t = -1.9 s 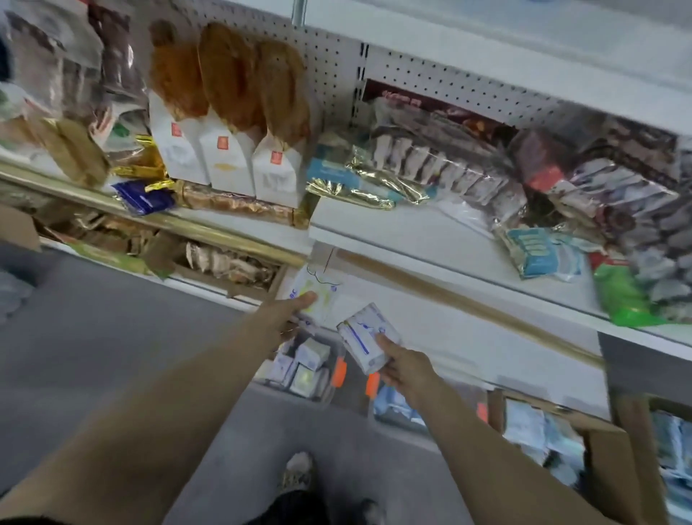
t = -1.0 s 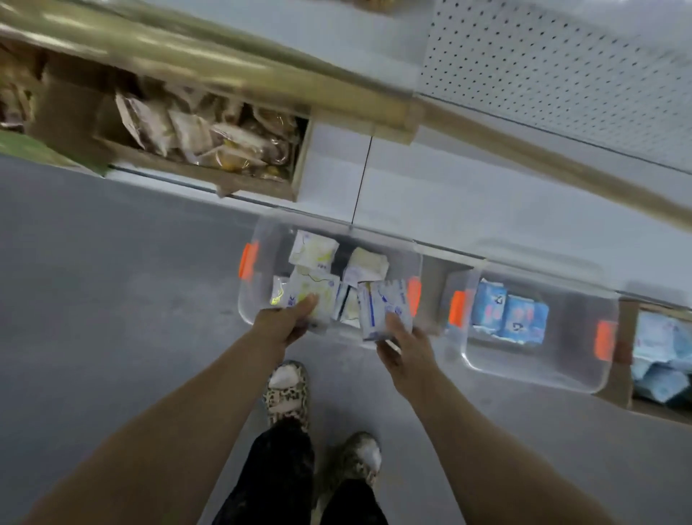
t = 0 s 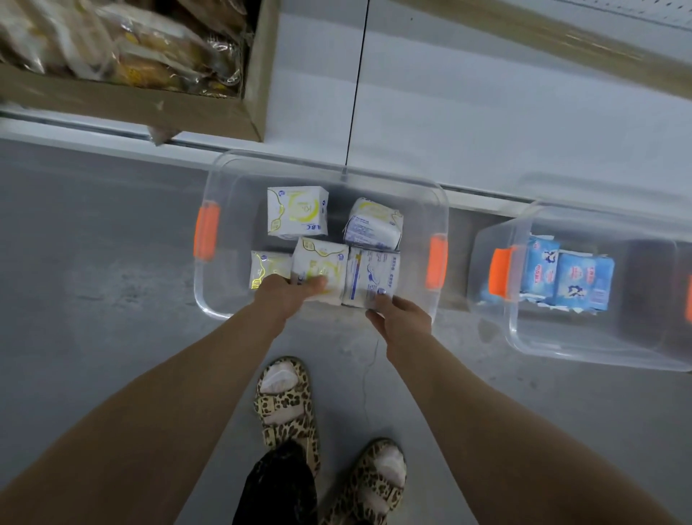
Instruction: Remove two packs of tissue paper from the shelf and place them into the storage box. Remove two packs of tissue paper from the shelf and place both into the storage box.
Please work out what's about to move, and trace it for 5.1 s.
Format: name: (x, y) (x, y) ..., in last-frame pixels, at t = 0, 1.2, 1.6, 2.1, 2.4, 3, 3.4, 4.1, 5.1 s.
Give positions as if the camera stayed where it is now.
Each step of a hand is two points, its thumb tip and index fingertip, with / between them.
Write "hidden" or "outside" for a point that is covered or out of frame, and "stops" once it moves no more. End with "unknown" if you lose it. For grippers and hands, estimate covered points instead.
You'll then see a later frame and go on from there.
white and yellow tissue pack: (320, 268) (298, 268) stops
white tissue pack with blue print: (371, 277) (358, 287) stops

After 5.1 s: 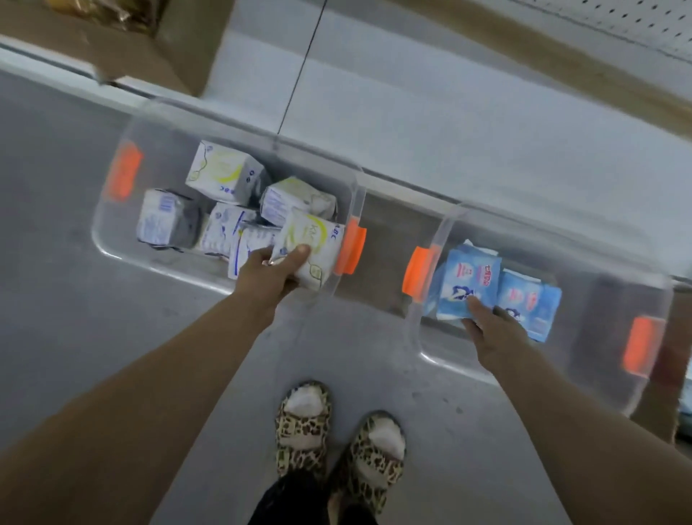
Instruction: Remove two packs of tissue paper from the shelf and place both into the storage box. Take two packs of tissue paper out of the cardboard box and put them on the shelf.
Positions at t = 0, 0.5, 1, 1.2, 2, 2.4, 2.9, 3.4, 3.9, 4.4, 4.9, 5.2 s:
white and yellow tissue pack: (310, 247) (313, 240) (311, 257) (313, 266) hidden hidden hidden hidden hidden hidden hidden hidden
small bright blue tissue pack: (469, 284) (459, 271) (447, 269) stops
left hand: (308, 251)/(298, 252) (315, 240)/(275, 249) (301, 247)/(279, 270) (313, 226)/(289, 255) unknown
right hand: (469, 298)/(475, 303) (455, 284)/(457, 290) (483, 293)/(486, 299) (525, 298)/(524, 318) unknown

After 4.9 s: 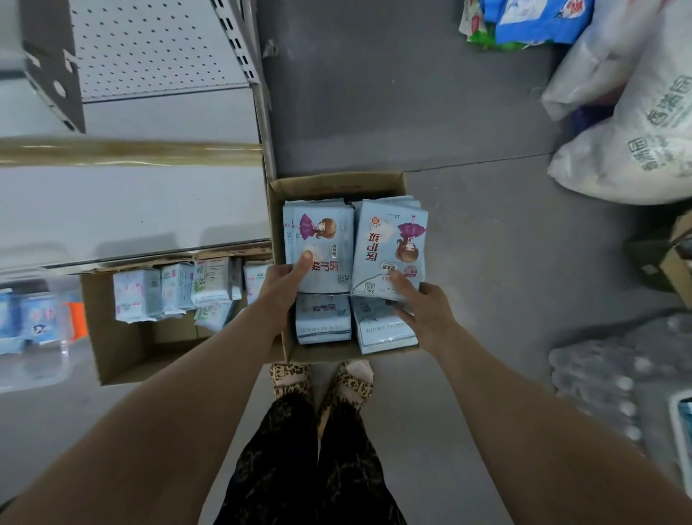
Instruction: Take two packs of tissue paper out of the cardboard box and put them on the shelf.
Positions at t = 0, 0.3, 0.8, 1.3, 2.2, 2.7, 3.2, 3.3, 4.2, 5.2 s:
light blue tissue pack with cartoon girl: (320, 248) (322, 251) (327, 255) (331, 255) (282, 249) hidden hidden hidden hidden hidden
light blue tissue pack with cartoon girl: (389, 250) (394, 248) (393, 256) (405, 260) (436, 320) hidden hidden hidden hidden hidden
left hand: (318, 252)/(314, 268) (323, 254)/(316, 272) (324, 253)/(316, 270) (331, 278)/(319, 277) (247, 339)/(261, 309) unknown
right hand: (389, 277)/(390, 284) (393, 273)/(394, 275) (390, 283)/(401, 280) (397, 287)/(397, 286) (427, 372)/(410, 342) unknown

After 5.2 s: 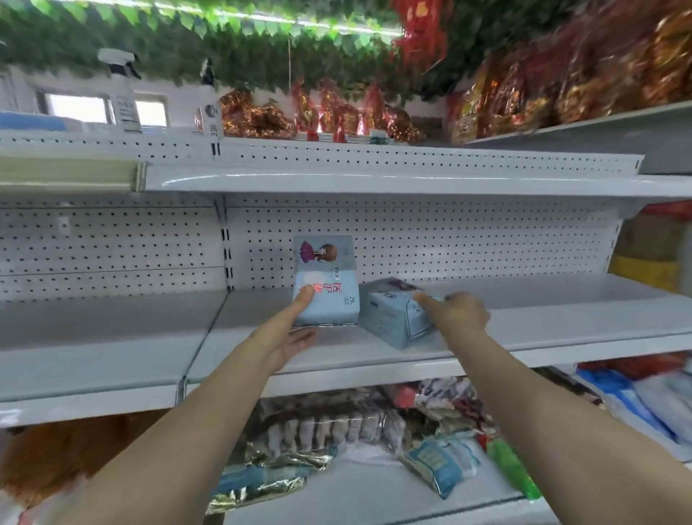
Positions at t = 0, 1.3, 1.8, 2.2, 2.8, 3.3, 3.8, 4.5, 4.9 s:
light blue tissue pack with cartoon girl: (325, 280) (290, 303) (292, 284) (294, 269) (292, 277) (290, 266) (290, 265) (290, 237) (290, 237)
light blue tissue pack with cartoon girl: (396, 312) (388, 295) (388, 295) (388, 295) (381, 306) (366, 303) (370, 301) (333, 277) (328, 278)
left hand: (315, 291)/(313, 306) (262, 284)/(248, 280) (285, 280)/(283, 287) (289, 265)/(280, 266) (288, 270)/(283, 264) (289, 264)/(281, 255) (286, 262)/(256, 267) (274, 231)/(305, 256) (282, 228)/(303, 251)
right hand: (411, 293)/(440, 308) (304, 283)/(301, 297) (315, 284)/(329, 288) (352, 274)/(368, 259) (374, 301)/(402, 298) (372, 297)/(397, 298) (371, 297)/(397, 298) (357, 240)/(348, 256) (349, 246)/(342, 257)

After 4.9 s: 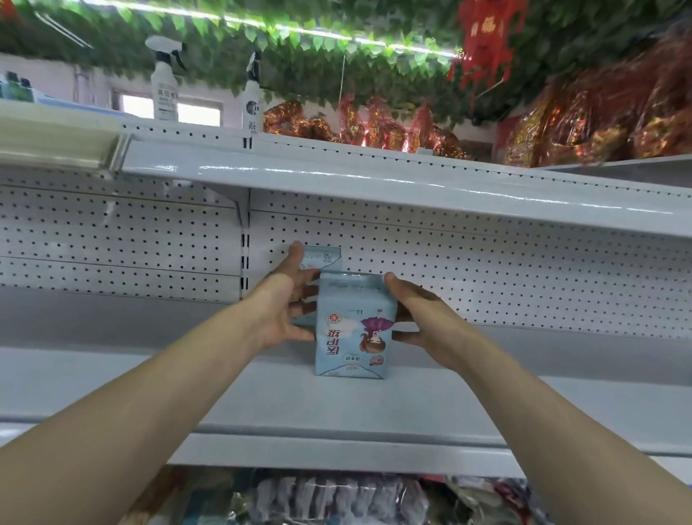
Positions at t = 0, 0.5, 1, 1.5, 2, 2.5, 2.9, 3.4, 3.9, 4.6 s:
light blue tissue pack with cartoon girl: (355, 326) (346, 325) (331, 286) (309, 311) (306, 304) (307, 299) (308, 300) (306, 302) (311, 305) (311, 305)
left hand: (304, 242)/(328, 274) (350, 306)/(327, 267) (315, 290)/(317, 304) (312, 299)/(304, 281) (303, 295)/(295, 278) (304, 288)/(298, 275) (307, 291)/(295, 275) (305, 295)/(279, 272) (310, 290)/(297, 245) outside
right hand: (386, 274)/(375, 287) (368, 272)/(367, 275) (357, 296)/(356, 307) (326, 308)/(340, 275) (315, 304)/(324, 263) (320, 302)/(329, 266) (321, 298)/(344, 269) (328, 300)/(358, 281) (363, 318)/(384, 272) outside

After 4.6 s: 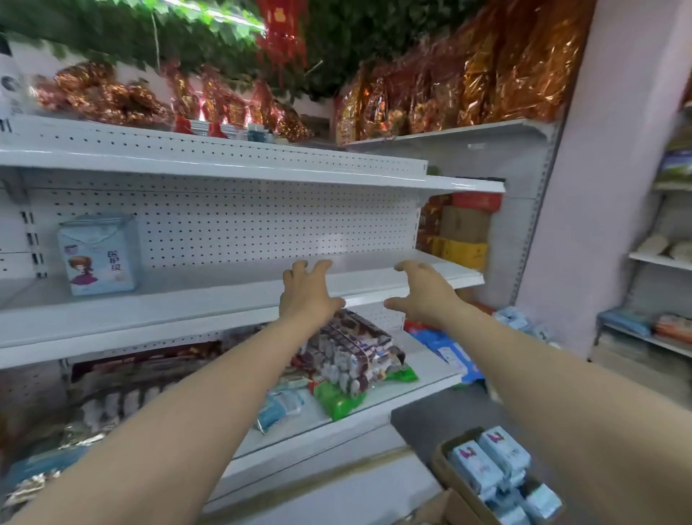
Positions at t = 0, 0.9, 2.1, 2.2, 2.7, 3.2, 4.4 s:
left hand: (343, 300)/(327, 259) (507, 301)/(488, 295) (490, 427)/(484, 441) (484, 437)/(484, 456) (475, 456)/(479, 465) (474, 461)/(479, 466) (480, 452)/(478, 470)
right hand: (384, 303)/(399, 266) (551, 312)/(566, 305) (528, 425)/(533, 430) (523, 431)/(528, 435) (509, 446)/(518, 453) (508, 449)/(512, 453) (521, 454)/(523, 463)

